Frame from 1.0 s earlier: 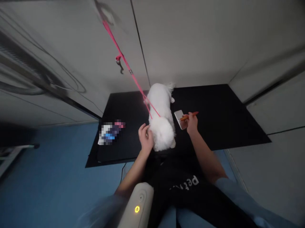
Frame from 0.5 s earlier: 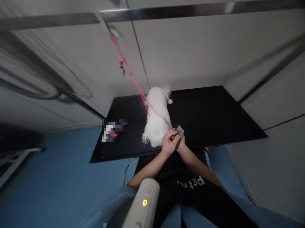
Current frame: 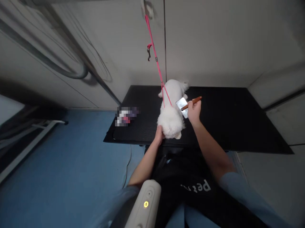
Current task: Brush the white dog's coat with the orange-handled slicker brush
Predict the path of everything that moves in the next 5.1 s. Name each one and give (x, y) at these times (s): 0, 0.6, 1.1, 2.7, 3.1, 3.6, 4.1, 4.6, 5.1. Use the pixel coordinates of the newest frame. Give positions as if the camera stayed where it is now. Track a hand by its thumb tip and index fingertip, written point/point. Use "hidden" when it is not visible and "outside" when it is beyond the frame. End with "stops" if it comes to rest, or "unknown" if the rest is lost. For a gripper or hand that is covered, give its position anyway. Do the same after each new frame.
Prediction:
orange-handled slicker brush: (185, 106) (180, 105) (183, 100) (170, 112) (177, 104) (173, 110) (173, 114) (173, 111) (173, 108)
small white dog: (172, 108) (172, 103) (172, 101) stops
left hand: (158, 122)/(163, 121) (176, 124)/(174, 118) (176, 127)/(172, 122) (171, 126)/(169, 122) (177, 126)/(175, 120) unknown
right hand: (181, 107)/(182, 108) (182, 100)/(184, 99) (181, 100)/(184, 100) (175, 102)/(178, 102) (178, 101)/(181, 102) (177, 103)/(179, 103) (177, 101)/(179, 101) (175, 104)/(177, 103) (173, 105)/(175, 104)

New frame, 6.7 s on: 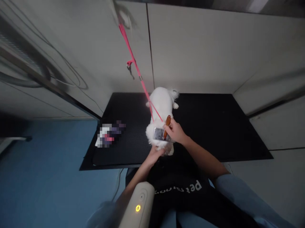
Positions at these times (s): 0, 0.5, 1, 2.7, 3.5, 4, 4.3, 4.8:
orange-handled slicker brush: (163, 132) (174, 128) hidden (168, 127) (189, 143) (188, 149) (194, 139) (191, 133)
small white dog: (161, 117) (165, 118) (168, 118) (159, 130) (161, 126) stops

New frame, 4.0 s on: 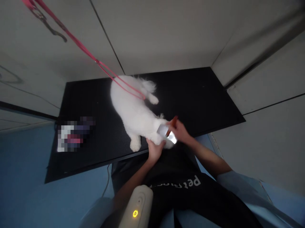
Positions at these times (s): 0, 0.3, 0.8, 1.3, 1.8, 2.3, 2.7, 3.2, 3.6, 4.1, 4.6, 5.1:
orange-handled slicker brush: (168, 131) (173, 119) (170, 114) (161, 110) (166, 123) (172, 128) (179, 120) (179, 116) (169, 128) (163, 124) (154, 114) (166, 89)
right hand: (171, 125)/(171, 121) (170, 121)/(170, 118) (168, 118)/(167, 116) (160, 119)/(160, 118) (166, 120)/(166, 118) (175, 124)/(174, 121) (178, 126)/(178, 123) (177, 121)/(176, 118) (171, 120)/(170, 119) (168, 116)/(168, 114) (157, 112)/(156, 110) (163, 93)/(165, 92)

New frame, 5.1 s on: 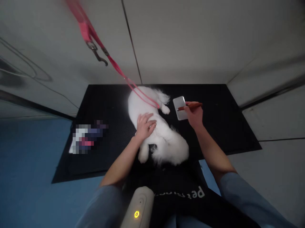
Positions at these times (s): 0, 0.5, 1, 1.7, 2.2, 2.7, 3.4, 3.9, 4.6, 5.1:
orange-handled slicker brush: (183, 108) (167, 158) (163, 167) (167, 160) (164, 159) (161, 160) (157, 133) (166, 153) (165, 145) (163, 157)
left hand: (154, 126)/(155, 125) (160, 126)/(157, 121) (162, 126)/(158, 122) (158, 126)/(155, 122) (155, 125)/(153, 122) (159, 122)/(156, 118) (160, 117)/(157, 117) (161, 117)/(159, 117) (161, 118)/(159, 118) (159, 120)/(157, 119)
right hand: (180, 111)/(182, 111) (164, 161)/(169, 159) (159, 172)/(165, 168) (164, 170)/(169, 169) (164, 168)/(168, 165) (159, 165)/(163, 164) (157, 158)/(159, 158) (162, 171)/(164, 167) (163, 163)/(166, 160) (164, 172)/(164, 168)

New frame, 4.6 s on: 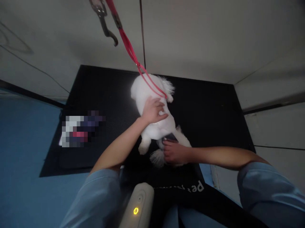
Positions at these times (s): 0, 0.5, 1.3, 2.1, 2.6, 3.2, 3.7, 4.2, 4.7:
orange-handled slicker brush: (167, 143) (164, 156) (161, 129) (158, 136) (170, 160) (168, 173) (169, 143) (166, 150) (174, 164)
left hand: (166, 115)/(163, 114) (164, 116)/(161, 115) (157, 117)/(158, 114) (169, 112)/(163, 112) (167, 107)/(161, 110) (173, 119)/(168, 119) (179, 113)/(172, 114) (178, 112)/(172, 114) (176, 112)/(168, 114)
right hand: (165, 161)/(167, 159) (165, 171)/(165, 167) (159, 156)/(159, 153) (153, 154)/(156, 157) (167, 175)/(169, 172) (167, 180)/(170, 175) (168, 166)/(169, 160) (169, 171)/(171, 167) (169, 176)/(172, 170)

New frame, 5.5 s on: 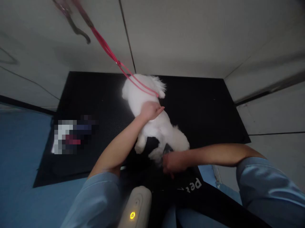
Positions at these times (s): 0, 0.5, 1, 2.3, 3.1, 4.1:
orange-handled slicker brush: (166, 156) (161, 140) (155, 135) (160, 138) (160, 149) (157, 128)
left hand: (163, 106)/(156, 112) (148, 110)/(145, 117) (148, 114)/(144, 121) (155, 111)/(149, 116) (157, 108)/(151, 114) (158, 107)/(152, 112)
right hand: (165, 169)/(167, 165) (163, 158)/(164, 158) (163, 159)/(164, 157) (161, 158)/(162, 156) (161, 161)/(163, 158) (158, 149)/(158, 150)

